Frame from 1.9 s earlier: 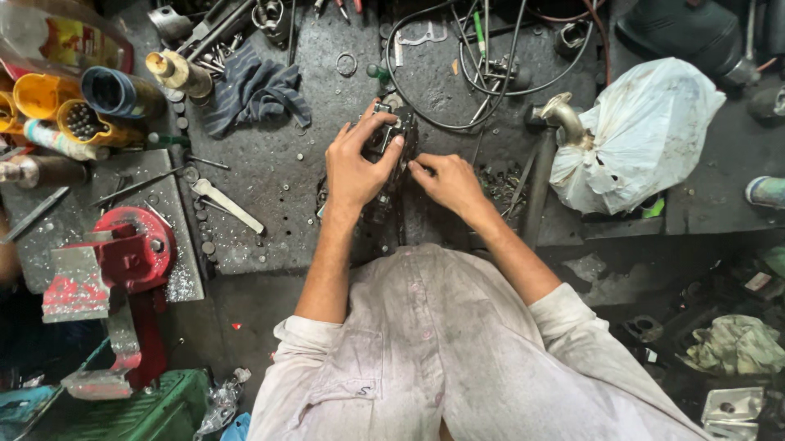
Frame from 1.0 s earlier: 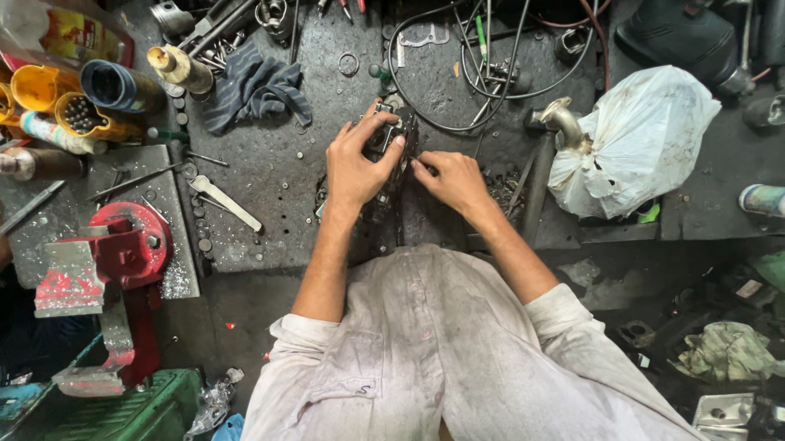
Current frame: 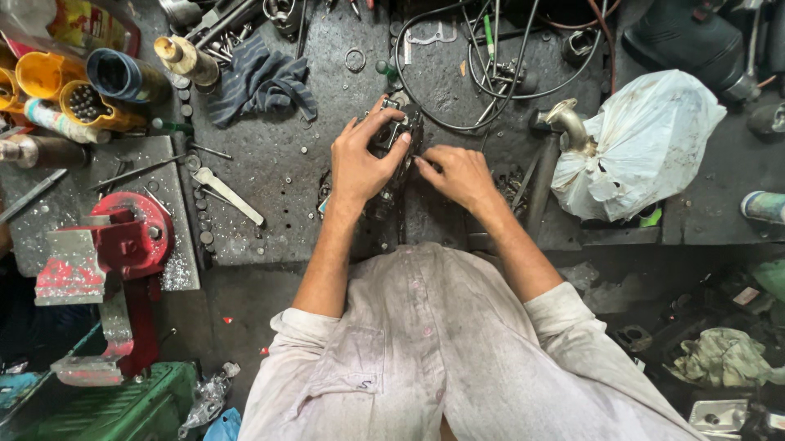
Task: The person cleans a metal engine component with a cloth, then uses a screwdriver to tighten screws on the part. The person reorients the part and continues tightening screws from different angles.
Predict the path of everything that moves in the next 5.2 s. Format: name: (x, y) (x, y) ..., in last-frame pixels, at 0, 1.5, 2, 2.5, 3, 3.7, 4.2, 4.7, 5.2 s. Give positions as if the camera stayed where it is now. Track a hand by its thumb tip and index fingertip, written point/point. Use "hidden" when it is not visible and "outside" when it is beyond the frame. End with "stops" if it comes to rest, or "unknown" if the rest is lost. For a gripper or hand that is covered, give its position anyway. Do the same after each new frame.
right hand: (417, 164)/(426, 162) (421, 172)/(428, 192) (421, 178)/(427, 166) (425, 172)/(427, 165) (424, 171)/(424, 166) (427, 177)/(424, 170) (424, 175)/(425, 170) stops

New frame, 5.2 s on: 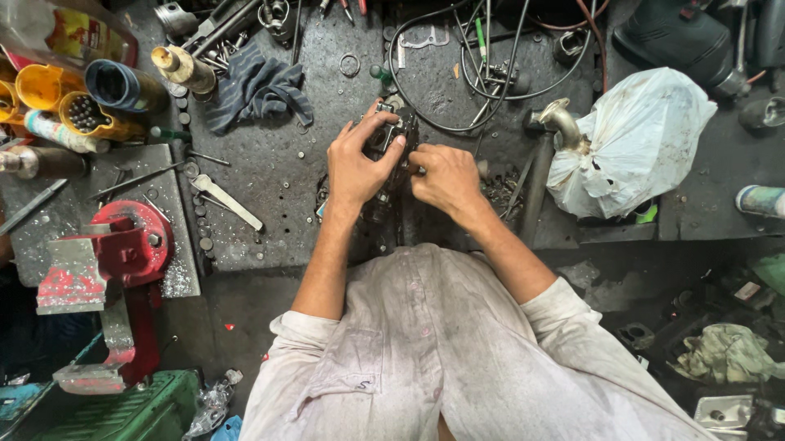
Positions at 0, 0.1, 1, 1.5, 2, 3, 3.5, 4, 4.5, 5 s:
right hand: (419, 173)/(417, 169) (420, 173)/(416, 167) (424, 173)/(420, 167) (424, 177)/(421, 174) (420, 177)/(420, 170) (421, 169)/(426, 161) (421, 163)/(428, 157) (410, 164)/(419, 162) stops

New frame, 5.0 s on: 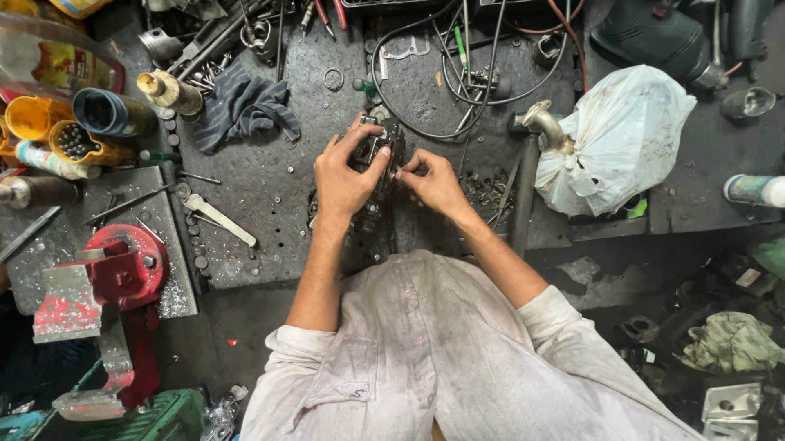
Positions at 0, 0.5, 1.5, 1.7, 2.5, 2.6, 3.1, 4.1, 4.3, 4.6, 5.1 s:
metal engine cylinder head: (378, 162) (374, 162) (409, 177) (378, 173) (360, 171) (357, 174) (358, 169) (353, 171) (354, 171) (355, 172) (361, 181)
screwdriver-like scraper tool: (417, 170) (481, 114) (487, 187) (482, 194) (445, 183) (436, 193) (394, 196) (388, 174) (384, 163) (383, 162) (364, 144)
left hand: (384, 151)/(375, 130) (382, 146)/(372, 127) (398, 189)/(366, 132) (363, 169)/(341, 134) (315, 160)/(278, 117) (316, 154)/(293, 129) (332, 144)/(333, 132) (329, 145)/(330, 134) (329, 145)/(330, 134) (326, 144)/(330, 131) (337, 130)/(325, 90)
right hand: (398, 175)/(408, 175) (477, 107)/(487, 112) (485, 180)/(493, 143) (477, 186)/(484, 151) (427, 198)/(424, 166) (419, 206)/(412, 179) (380, 211)/(375, 193) (375, 181)/(371, 164) (375, 178)/(370, 162) (386, 179)/(373, 169) (388, 170)/(368, 165)

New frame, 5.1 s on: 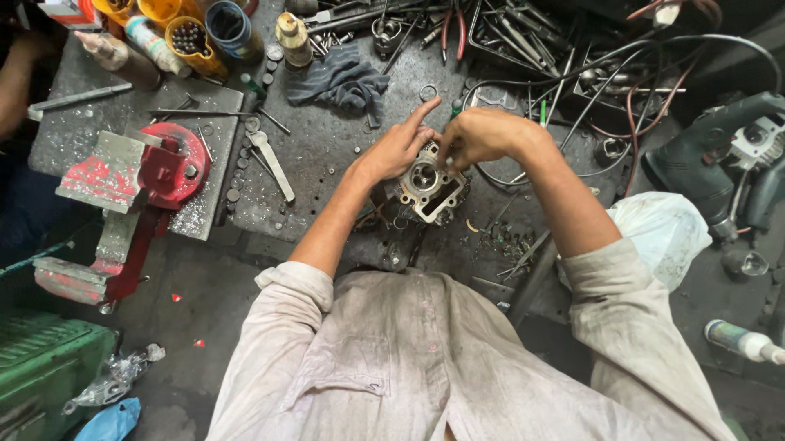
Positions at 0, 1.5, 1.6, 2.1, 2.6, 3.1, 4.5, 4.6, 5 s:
metal engine cylinder head: (428, 184) (429, 184) (429, 183) (435, 176) (432, 181) (431, 181) (457, 183) stops
screwdriver-like scraper tool: (451, 153) (454, 148) (462, 162) (502, 167) (460, 207) (463, 202) (499, 210) stops
left hand: (431, 132)/(438, 95) (431, 129)/(444, 112) (432, 130)/(445, 115) (390, 146)/(392, 131) (401, 154)/(393, 139) (403, 155)/(399, 136) (436, 166)/(430, 145) (443, 165)/(441, 145) (445, 165)/(443, 146)
right hand: (462, 183)/(444, 172) (460, 181)/(444, 173) (459, 181)/(446, 171) (482, 179)/(481, 158) (443, 215)/(446, 202) (446, 206)/(450, 194) (482, 217)/(485, 204) stops

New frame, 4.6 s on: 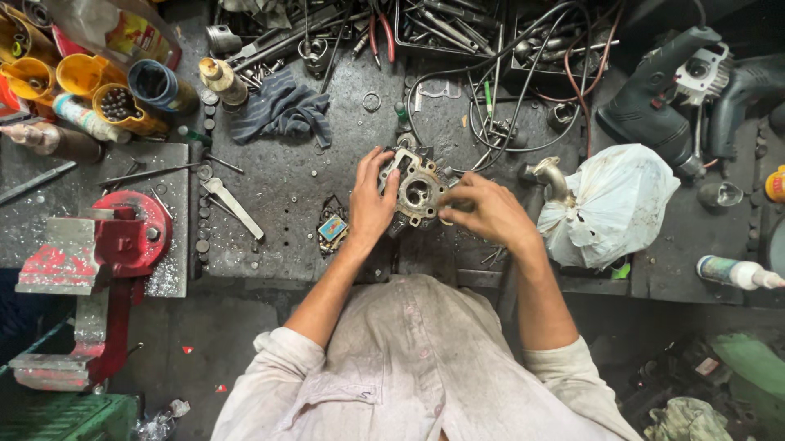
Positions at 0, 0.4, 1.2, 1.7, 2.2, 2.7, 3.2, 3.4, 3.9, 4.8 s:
metal engine cylinder head: (412, 187) (414, 187) (413, 189) (411, 184) (413, 185) (413, 186) (414, 183) (414, 184) (413, 182) (423, 207)
screwdriver-like scraper tool: (457, 205) (458, 202) (458, 191) (463, 190) (455, 205) (454, 199) (458, 204) (454, 206) (463, 219) (504, 206)
left hand: (394, 172)/(387, 153) (395, 172)/(390, 154) (396, 172)/(391, 155) (389, 180)/(371, 166) (389, 181)/(376, 169) (391, 181)/(378, 168) (391, 179)/(380, 166) (392, 179)/(379, 166) (429, 239)/(370, 172) (402, 218)/(381, 201)
right hand: (440, 217)/(441, 202) (444, 214)/(442, 199) (445, 206)/(444, 190) (441, 203)/(445, 189) (440, 204)/(446, 194) (436, 201)/(442, 189) (436, 209)/(441, 198) (436, 211)/(440, 198) (455, 226)/(453, 211) (494, 198)/(499, 178)

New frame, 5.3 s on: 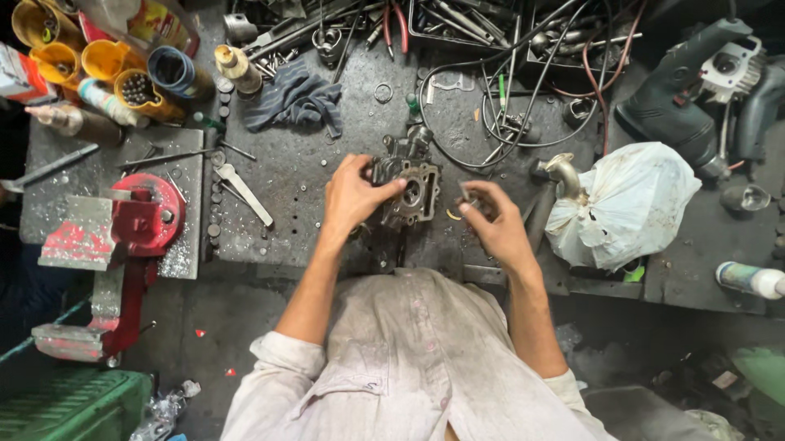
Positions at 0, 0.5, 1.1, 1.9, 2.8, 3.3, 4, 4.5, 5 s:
screwdriver-like scraper tool: (473, 203) (437, 208) (432, 192) (428, 198) (428, 192) (434, 206) (431, 195) stops
left hand: (401, 185)/(375, 168) (400, 167)/(394, 141) (397, 165)/(398, 140) (397, 165)/(400, 140) (397, 167)/(404, 151) stops
right hand: (463, 207)/(465, 188) (428, 210)/(432, 203) (425, 203)/(427, 193) (427, 207)/(428, 198) (426, 198)/(429, 191) (428, 209)/(432, 202) (420, 203)/(424, 196) stops

